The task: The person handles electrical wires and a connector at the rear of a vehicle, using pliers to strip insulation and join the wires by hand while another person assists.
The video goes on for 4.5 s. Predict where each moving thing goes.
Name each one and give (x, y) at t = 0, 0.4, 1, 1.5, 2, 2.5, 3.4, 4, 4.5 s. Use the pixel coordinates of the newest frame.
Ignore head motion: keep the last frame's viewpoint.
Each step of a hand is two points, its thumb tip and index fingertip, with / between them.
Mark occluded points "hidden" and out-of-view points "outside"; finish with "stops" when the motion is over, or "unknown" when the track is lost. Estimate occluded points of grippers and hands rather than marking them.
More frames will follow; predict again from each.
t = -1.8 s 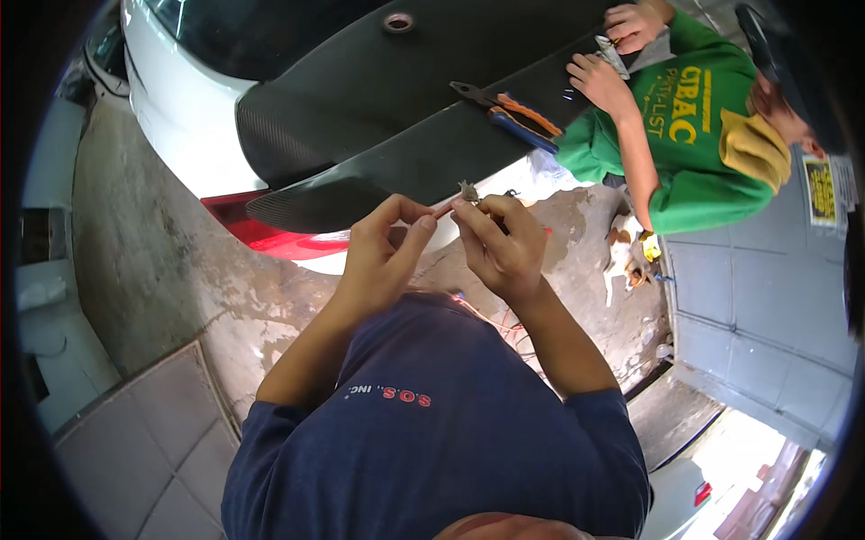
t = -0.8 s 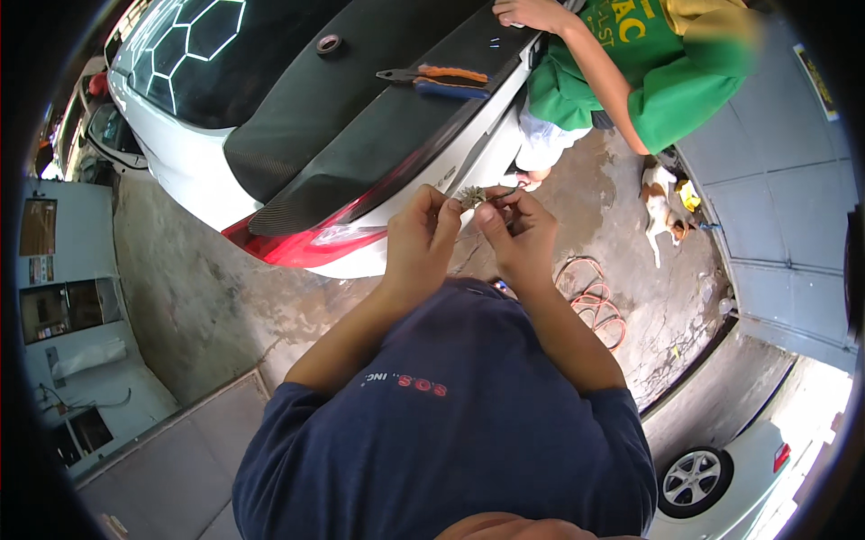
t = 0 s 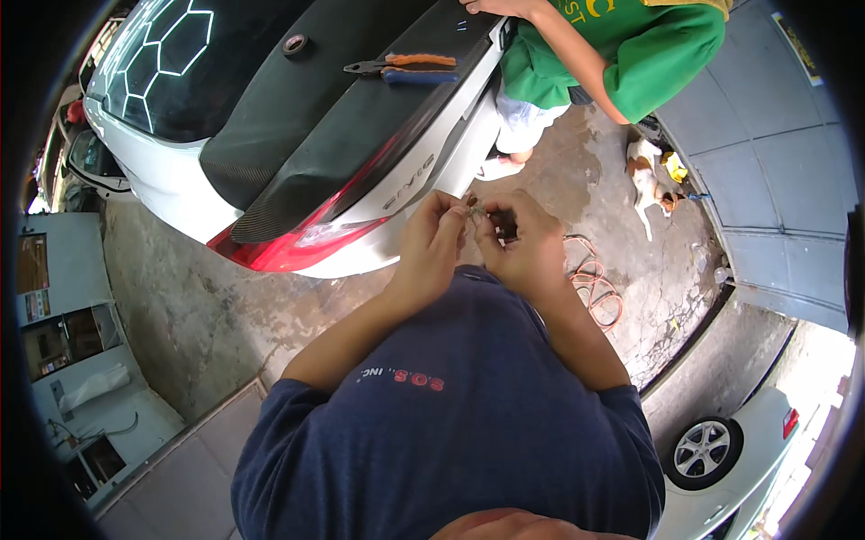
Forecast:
orange electrical cord: (470, 209) (471, 222) (481, 221) (465, 231) (464, 241) (476, 235) (459, 217) (466, 224) (369, 263)
black utility knife with red end: (504, 224) (509, 245) (526, 248) (506, 275) (510, 277) (520, 257) (501, 251) (520, 222) (380, 123)
left hand: (459, 208)/(462, 215) (459, 213)/(470, 220) (481, 227)/(484, 230) (475, 208)/(480, 217) (463, 213)/(469, 229) (471, 214)/(484, 206) (454, 196)/(470, 183) (474, 242)/(479, 228) (351, 223)/(341, 220)
right hand: (484, 219)/(492, 211) (490, 240)/(498, 229) (502, 240)/(507, 232) (491, 259)/(493, 255) (490, 269)/(494, 264) (486, 252)/(489, 237) (480, 243)/(480, 233) (501, 219)/(498, 226) (375, 133)/(340, 112)

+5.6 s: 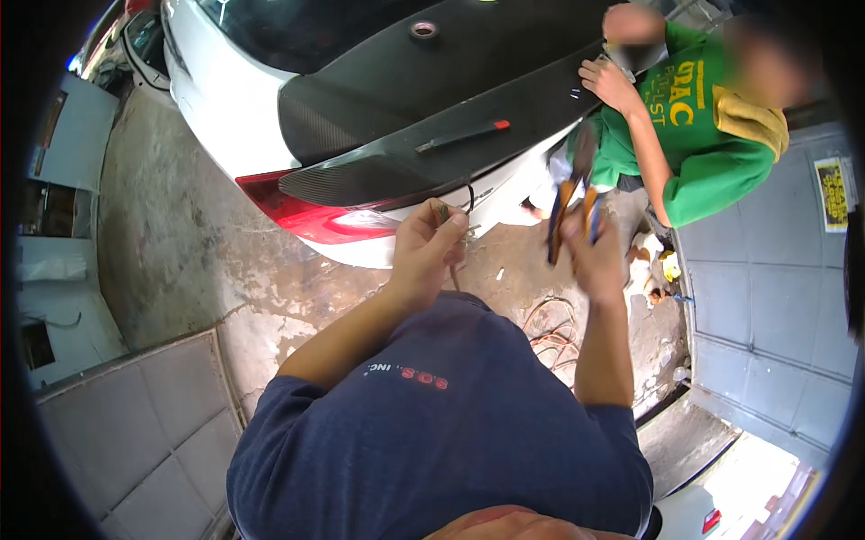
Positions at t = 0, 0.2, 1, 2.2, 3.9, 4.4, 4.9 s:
orange electrical cord: (453, 270) (480, 235) (533, 281) (591, 326) (589, 305) (511, 298) (437, 270)
pliers with orange and blue handles: (576, 200) (534, 269) (547, 309) (588, 351) (605, 351) (581, 321) (515, 103)
left hand: (461, 218)/(458, 222) (488, 221)/(484, 230) (540, 288)/(523, 291) (600, 324)/(588, 331) (595, 301)/(586, 305) (505, 254)/(515, 240) (431, 247)/(421, 229)
right hand: (564, 217)/(559, 228) (533, 291)/(522, 305) (530, 330)/(534, 316) (567, 366)/(572, 357) (603, 379)/(580, 385) (576, 343)/(573, 338) (528, 126)/(536, 116)

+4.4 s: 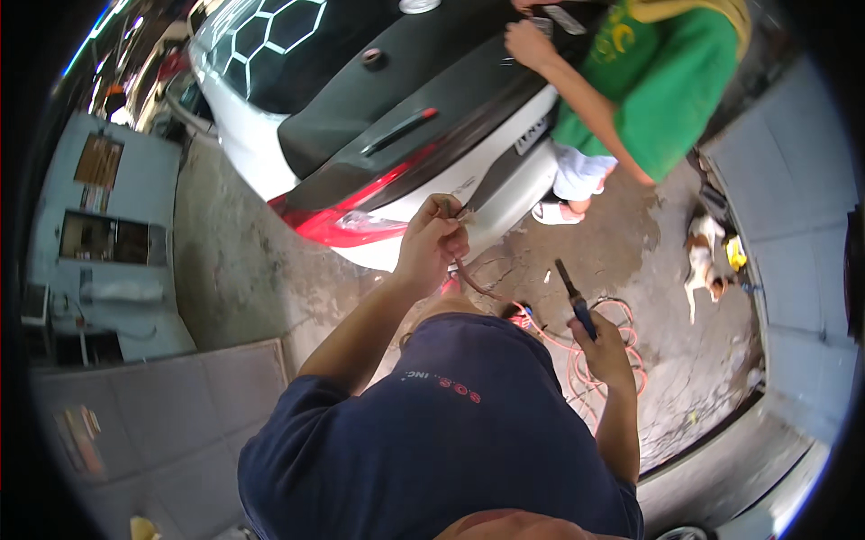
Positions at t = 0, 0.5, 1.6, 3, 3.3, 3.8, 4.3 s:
orange electrical cord: (464, 271) (395, 252) (435, 247) (380, 190) (395, 232) (435, 247) (415, 336)
pliers with orange and blue handles: (576, 300) (454, 93) (465, 101) stops
left hand: (449, 228)/(458, 214) (388, 233)/(381, 220) (428, 216)/(430, 218) (379, 176)/(391, 191) (392, 238)/(390, 218) (428, 250)/(418, 245) (392, 350)/(371, 334)
right hand: (573, 326)/(575, 322) (469, 109)/(476, 98) (442, 238)/(455, 243) (384, 199)/(399, 199) (393, 237)/(405, 231) (450, 240)/(449, 233) (436, 336)/(459, 333)

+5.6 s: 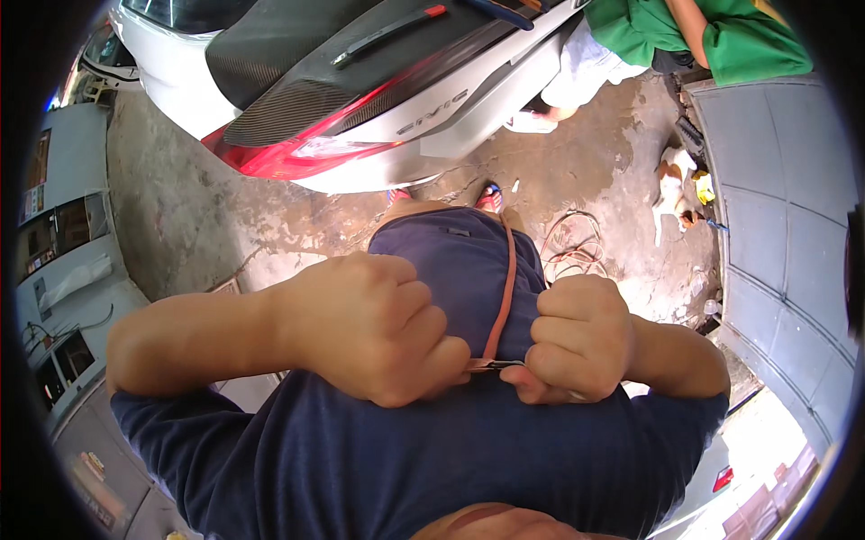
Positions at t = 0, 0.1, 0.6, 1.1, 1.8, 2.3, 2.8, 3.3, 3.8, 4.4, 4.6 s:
orange electrical cord: (488, 356) (488, 354) (497, 148) (474, 112) (419, 104) (350, 137) (295, 121) (319, 121) (371, 105) (421, 104) (416, 105)
black utility knife with red end: (389, 34) (389, 34) (389, 34) (389, 34) (389, 34) (389, 34) (389, 34) (394, 41) (417, 79) (478, 78) (485, 89)
left hand: (447, 360)/(396, 351) (446, 355)/(393, 345) (496, 181)/(514, 163) (466, 126)/(486, 140) (422, 115)/(443, 115) (350, 122)/(320, 102) (250, 85)/(273, 70) (269, 89)/(305, 78) (342, 67)/(334, 52) (398, 82)/(396, 67) (398, 95)/(400, 81)
right hand: (508, 367)/(562, 362) (514, 361)/(566, 356) (529, 190)/(540, 184) (507, 142)/(519, 114) (476, 152)/(481, 176) (393, 135)/(409, 150) (333, 111)/(350, 113) (413, 51)/(403, 34) (384, 87)/(388, 82) (422, 94)/(421, 93) (420, 98)/(417, 97)

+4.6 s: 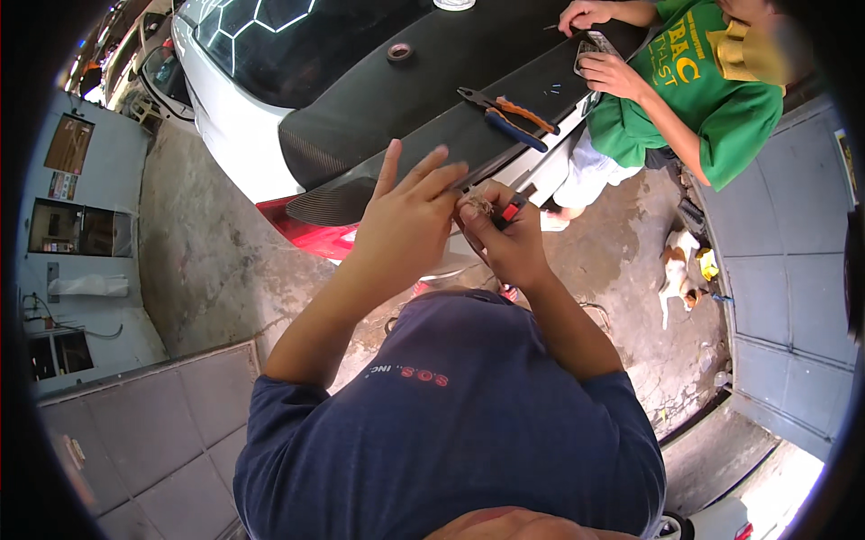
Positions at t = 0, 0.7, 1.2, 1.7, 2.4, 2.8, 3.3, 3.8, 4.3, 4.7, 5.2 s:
orange electrical cord: (461, 216) (464, 245) (452, 244) (465, 259) (472, 247) (500, 267) (457, 272) (442, 269) (426, 273) (431, 269) (399, 244)
black utility knife with red end: (512, 207) (503, 242) (490, 262) (484, 271) (598, 301) (537, 277) (491, 267) (474, 255) (481, 291) (488, 265) (452, 230)
left hand: (448, 207)/(449, 196) (466, 226)/(460, 229) (455, 222)/(451, 233) (470, 254)/(468, 250) (456, 213)/(457, 214) (361, 245)/(380, 253) (423, 284)/(425, 271) (451, 269)/(458, 268) (416, 248)/(427, 237) (406, 237)/(422, 230) (413, 246)/(422, 258)
right hand: (464, 211)/(461, 210) (507, 236)/(489, 220) (495, 269)/(493, 261) (479, 271)/(485, 277) (585, 300)/(586, 301) (505, 293)/(524, 294) (465, 292)/(486, 291) (457, 263)/(479, 256) (469, 298)/(477, 297) (455, 275)/(473, 284) (442, 246)/(450, 225)

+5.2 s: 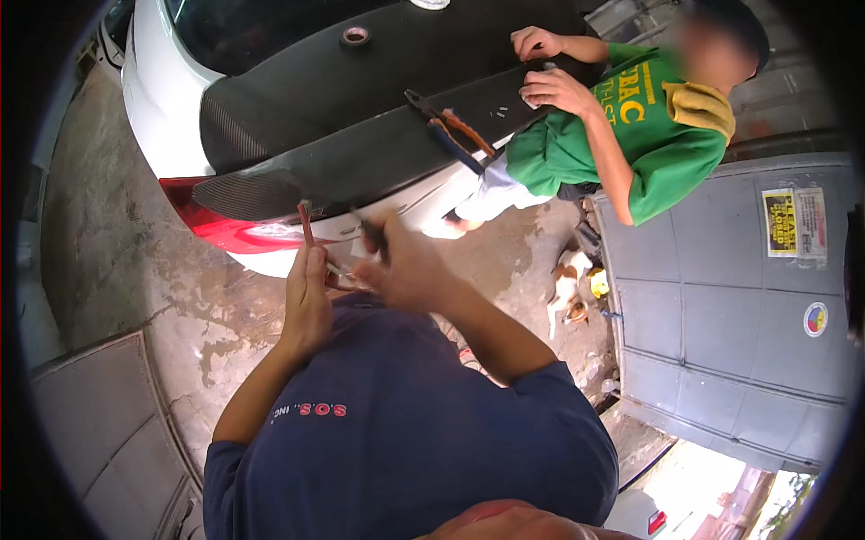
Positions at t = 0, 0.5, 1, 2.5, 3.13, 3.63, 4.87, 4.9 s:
orange electrical cord: (311, 243) (287, 251) (308, 219) (375, 248) (369, 276) (383, 273) (375, 264) (374, 257)
pliers with orange and blue handles: (446, 127) (446, 127) (445, 119) (403, 273) (399, 288) (402, 290) (403, 272) (403, 263)
black utility knife with red end: (374, 236) (379, 156) stops
left hand: (327, 248)/(334, 261) (309, 245)/(315, 240) (323, 231)/(322, 229) (378, 261)/(360, 269) (373, 293)/(357, 292) (382, 294)/(373, 282) (378, 275)/(372, 271) (379, 268)/(372, 264)
right hand: (360, 252)/(370, 230) (388, 164)/(376, 139) (454, 137)/(464, 112) (406, 312)/(402, 293) (397, 320)/(394, 307) (393, 326)/(391, 295) (387, 293)/(389, 293) (383, 287)/(387, 288)

